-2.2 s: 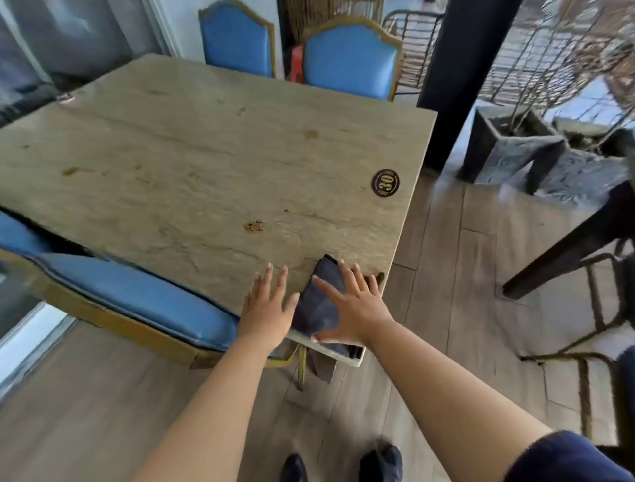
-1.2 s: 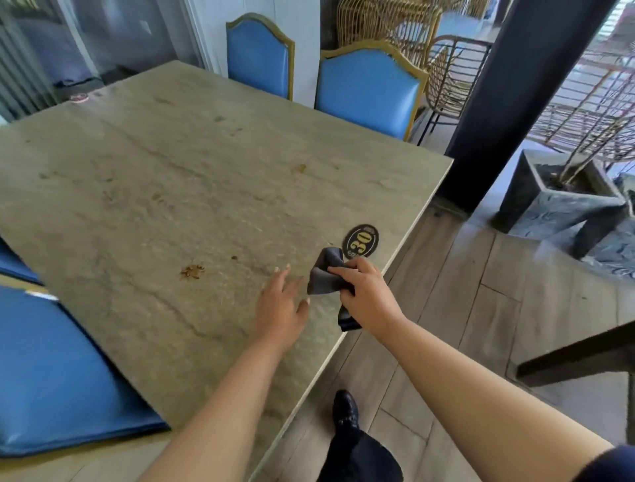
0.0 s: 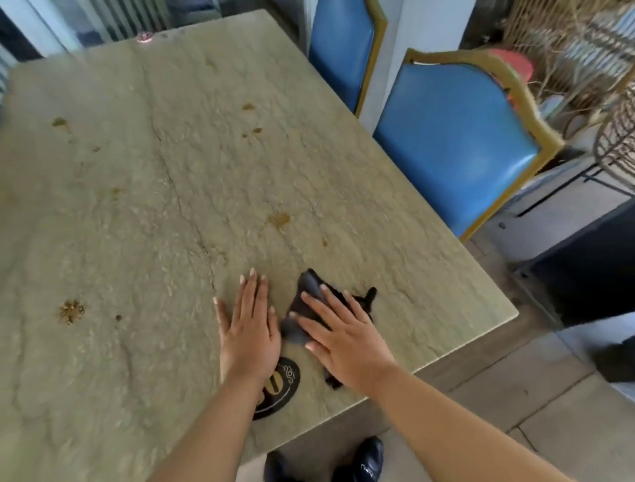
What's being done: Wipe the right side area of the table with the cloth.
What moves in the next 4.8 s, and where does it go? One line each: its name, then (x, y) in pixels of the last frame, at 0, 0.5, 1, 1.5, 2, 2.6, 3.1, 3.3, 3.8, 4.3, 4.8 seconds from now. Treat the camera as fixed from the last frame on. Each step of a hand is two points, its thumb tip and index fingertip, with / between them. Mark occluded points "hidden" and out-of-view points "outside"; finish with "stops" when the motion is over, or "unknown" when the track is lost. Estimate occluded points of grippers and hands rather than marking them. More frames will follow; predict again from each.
dark grey cleaning cloth: (323, 318) (302, 282) (310, 302) (346, 348) (426, 312) (394, 227) (355, 201) (361, 198) (434, 279) (387, 225) (313, 152)
left hand: (270, 308)/(260, 276) (264, 311)/(256, 279) (266, 310)/(257, 276) (278, 306)/(259, 278) (358, 287)/(347, 258) (352, 281)/(327, 255) (351, 284)/(329, 262) (349, 283)/(328, 259) (353, 279)/(327, 255) (346, 248)/(319, 231) (343, 241)/(315, 227)
right hand: (307, 339)/(295, 311) (294, 302)/(280, 278) (302, 326)/(286, 299) (334, 374)/(317, 343) (418, 332)/(401, 303) (391, 243)/(373, 225) (352, 215)/(334, 202) (347, 210)/(337, 191) (421, 299)/(405, 269) (382, 241)/(361, 220) (302, 167)/(291, 154)

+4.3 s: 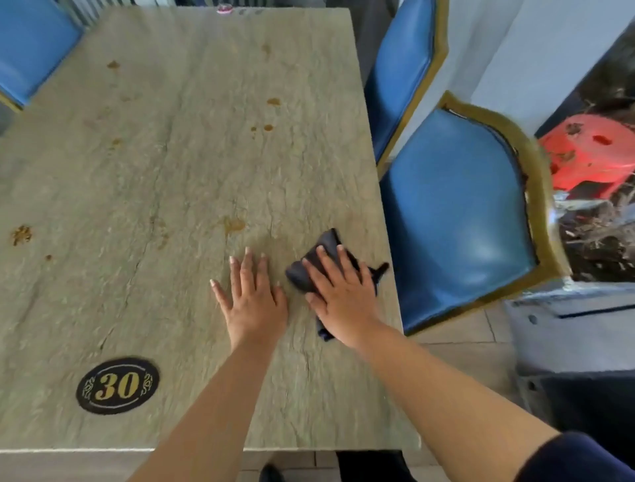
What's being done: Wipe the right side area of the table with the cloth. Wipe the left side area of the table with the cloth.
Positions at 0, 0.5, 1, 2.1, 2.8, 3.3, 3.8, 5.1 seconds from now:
dark grey cleaning cloth: (327, 276) (304, 169) (335, 212) (351, 240) (340, 228) (356, 178) (339, 157) (323, 122)
left hand: (274, 282)/(259, 252) (274, 273)/(257, 246) (274, 272)/(248, 245) (377, 246)/(344, 223) (365, 224)/(330, 213) (378, 183)/(355, 164) (363, 156)/(339, 140) (302, 133)/(276, 134)
right hand: (310, 292)/(307, 259) (283, 180)/(283, 163) (321, 225)/(314, 201) (328, 196)/(313, 175) (332, 165)/(309, 152) (329, 147)/(306, 130) (324, 136)/(303, 128) (319, 117)/(296, 122)

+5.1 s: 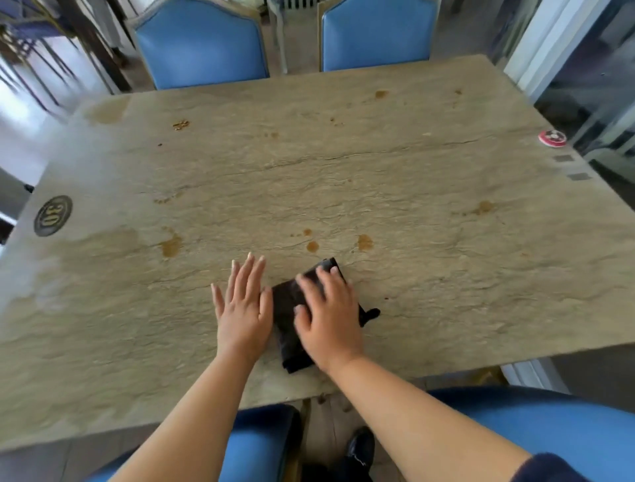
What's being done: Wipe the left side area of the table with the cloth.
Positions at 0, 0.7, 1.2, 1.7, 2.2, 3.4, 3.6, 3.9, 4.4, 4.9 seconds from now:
dark grey cleaning cloth: (310, 313) (321, 317) (341, 340) (417, 310) (437, 291) (548, 231) (519, 217) (550, 253) (586, 276) (623, 276)
left hand: (266, 287)/(264, 257) (261, 293)/(251, 264) (270, 290)/(252, 263) (374, 287)/(351, 260) (371, 289)/(357, 258) (470, 258)/(448, 233) (469, 259)/(449, 233) (467, 259)/(449, 234) (506, 251)/(486, 225) (512, 253)/(492, 226)
right hand: (300, 305)/(302, 277) (316, 337)/(297, 310) (337, 373)/(312, 343) (408, 340)/(384, 310) (431, 319)/(404, 291) (530, 242)/(516, 217) (495, 225)/(489, 201) (546, 271)/(521, 246) (578, 294)/(556, 266) (614, 282)/(592, 258)

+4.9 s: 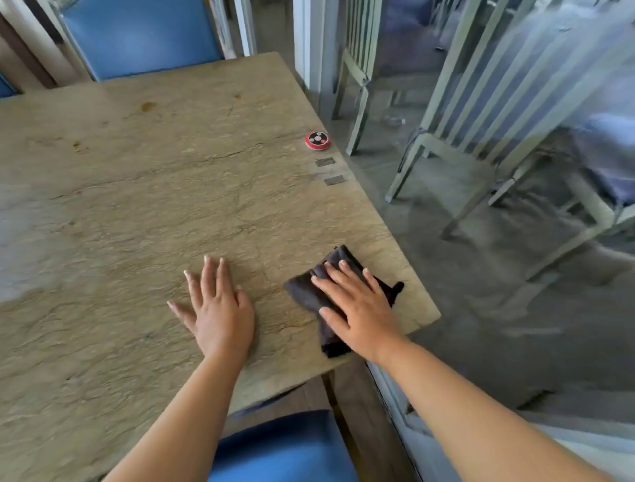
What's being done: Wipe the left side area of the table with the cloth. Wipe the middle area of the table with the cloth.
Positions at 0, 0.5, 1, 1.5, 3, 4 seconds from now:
dark grey cleaning cloth: (337, 294) (335, 218) (361, 293) (378, 324) (366, 253) (222, 198)
left hand: (235, 286)/(218, 258) (362, 233)/(344, 202) (366, 318)/(383, 286) (391, 353)/(411, 325) (283, 297)/(273, 261) (209, 264)/(186, 235)
right hand: (324, 304)/(316, 277) (411, 273)/(406, 249) (422, 263)/(408, 256) (426, 281)/(418, 265) (335, 244)/(349, 218) (202, 206)/(192, 191)

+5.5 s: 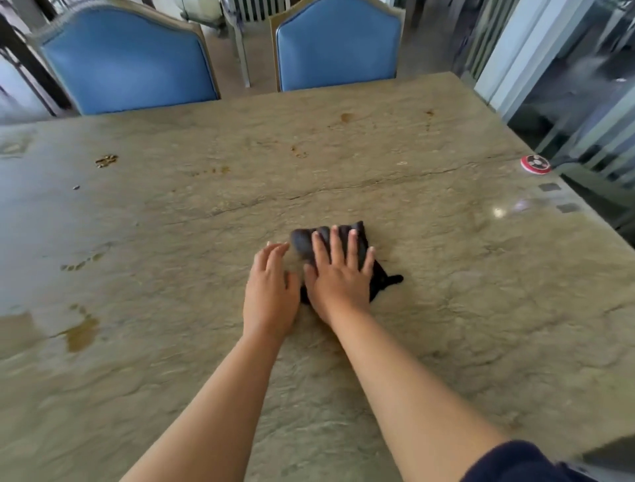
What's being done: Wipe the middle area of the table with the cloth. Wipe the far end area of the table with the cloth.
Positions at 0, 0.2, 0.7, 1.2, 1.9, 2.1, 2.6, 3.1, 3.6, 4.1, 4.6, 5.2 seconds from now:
dark grey cleaning cloth: (335, 258) (324, 234) (267, 221) (302, 285) (210, 221) (195, 251) (191, 319) (157, 287) (141, 268) (41, 351) (58, 326) outside
left hand: (288, 269)/(281, 242) (255, 285)/(236, 255) (249, 286)/(219, 254) (216, 286)/(211, 260) (160, 319)/(155, 281) (161, 320)/(152, 285) (132, 318)/(136, 281) (49, 334)/(43, 298) (161, 288)/(155, 245) (32, 371)/(69, 328) (36, 347)/(86, 321) outside
right hand: (308, 260)/(319, 229) (301, 239)/(301, 213) (243, 233)/(234, 209) (266, 282)/(291, 251) (177, 224)/(190, 199) (178, 264)/(167, 239) (159, 341)/(162, 303) (116, 285)/(146, 256) (144, 364)/(179, 332) (147, 365)/(178, 331) (62, 376)/(94, 347) (54, 368)/(90, 344)

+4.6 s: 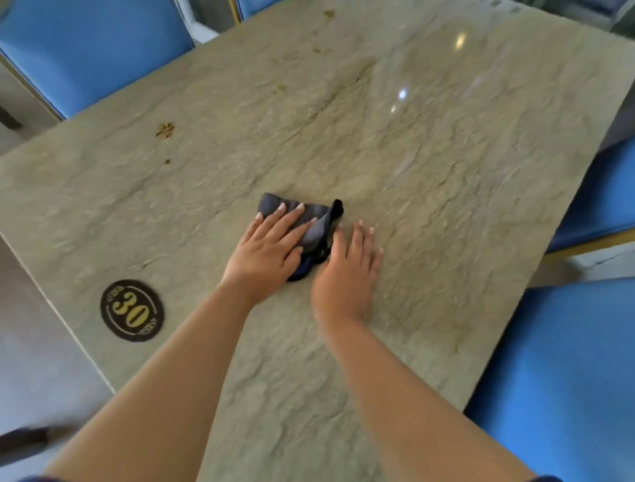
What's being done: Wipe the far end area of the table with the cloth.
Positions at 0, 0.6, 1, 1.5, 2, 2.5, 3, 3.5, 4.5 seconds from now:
dark grey cleaning cloth: (298, 233) (250, 301) (205, 260) (169, 192) (129, 218) (89, 218) (72, 190) (80, 204) (204, 132)
left hand: (301, 250)/(310, 222) (255, 325)/(266, 286) (223, 274)/(223, 238) (173, 208)/(188, 179) (128, 235)/(156, 204) (88, 238)/(113, 206) (65, 207)/(94, 180) (71, 213)/(108, 207) (152, 105)/(180, 99)
right hand: (332, 260)/(344, 222) (326, 254)/(338, 224) (278, 288)/(287, 255) (221, 227)/(245, 204) (160, 251)/(181, 224) (135, 252)/(160, 224) (121, 208)/(143, 199) (93, 219)/(117, 204) (192, 136)/(204, 121)

